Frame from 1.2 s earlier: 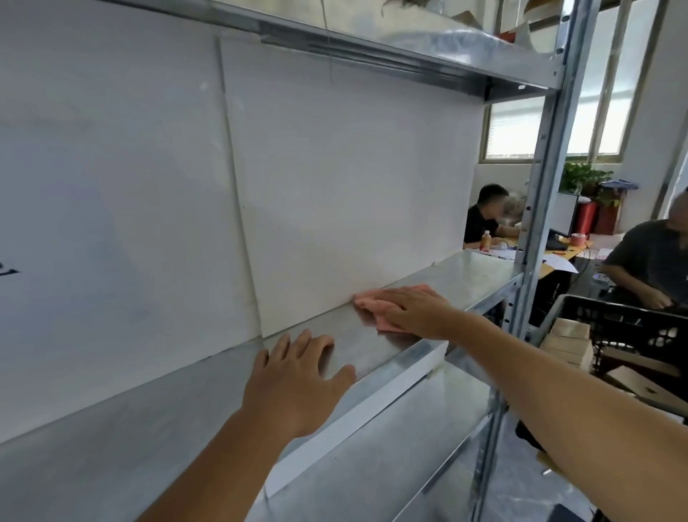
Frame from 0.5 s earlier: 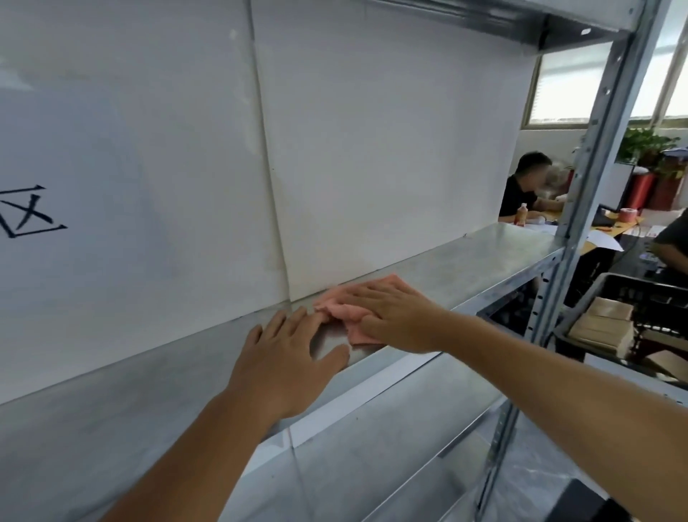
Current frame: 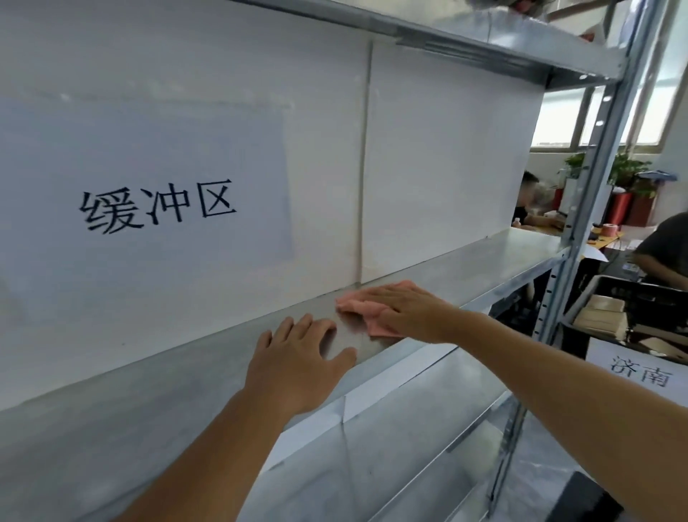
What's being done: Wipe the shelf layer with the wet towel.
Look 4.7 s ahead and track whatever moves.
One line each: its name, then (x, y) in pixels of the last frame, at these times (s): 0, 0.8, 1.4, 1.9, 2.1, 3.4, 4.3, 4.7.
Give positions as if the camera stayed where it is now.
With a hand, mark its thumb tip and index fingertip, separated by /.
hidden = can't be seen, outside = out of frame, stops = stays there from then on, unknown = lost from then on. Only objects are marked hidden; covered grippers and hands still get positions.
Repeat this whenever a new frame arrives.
pink towel: (376, 308) (327, 325) (215, 370) (100, 424) (108, 426) outside outside outside
left hand: (352, 348)/(334, 320) (292, 377)/(282, 340) (158, 445)/(176, 385) (33, 509)/(88, 422) (33, 510)/(82, 426) outside unknown
right hand: (373, 316)/(346, 306) (327, 330)/(296, 320) (206, 398)/(176, 368) (57, 455)/(82, 398) (47, 449)/(99, 393) outside/(13, 408) outside outside

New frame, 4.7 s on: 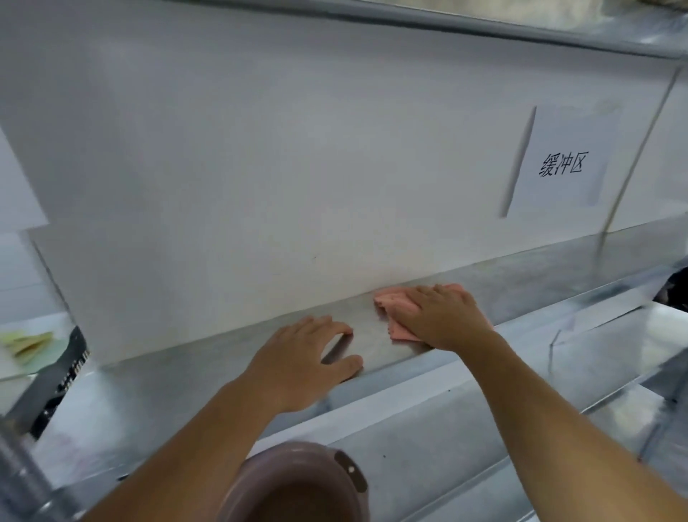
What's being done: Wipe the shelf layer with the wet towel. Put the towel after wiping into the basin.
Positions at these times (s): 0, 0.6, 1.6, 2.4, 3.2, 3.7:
pink towel: (413, 311) (340, 337) (257, 381) (284, 362) outside outside
left hand: (362, 356)/(352, 326) (301, 370)/(294, 337) (220, 346)/(223, 334) (250, 364)/(258, 325) outside/(269, 499) outside/(254, 498)
right hand: (395, 316)/(390, 303) (308, 332)/(316, 314) (245, 344)/(268, 304) (311, 324)/(317, 319) (337, 480)/(337, 473) (310, 490)/(318, 464)

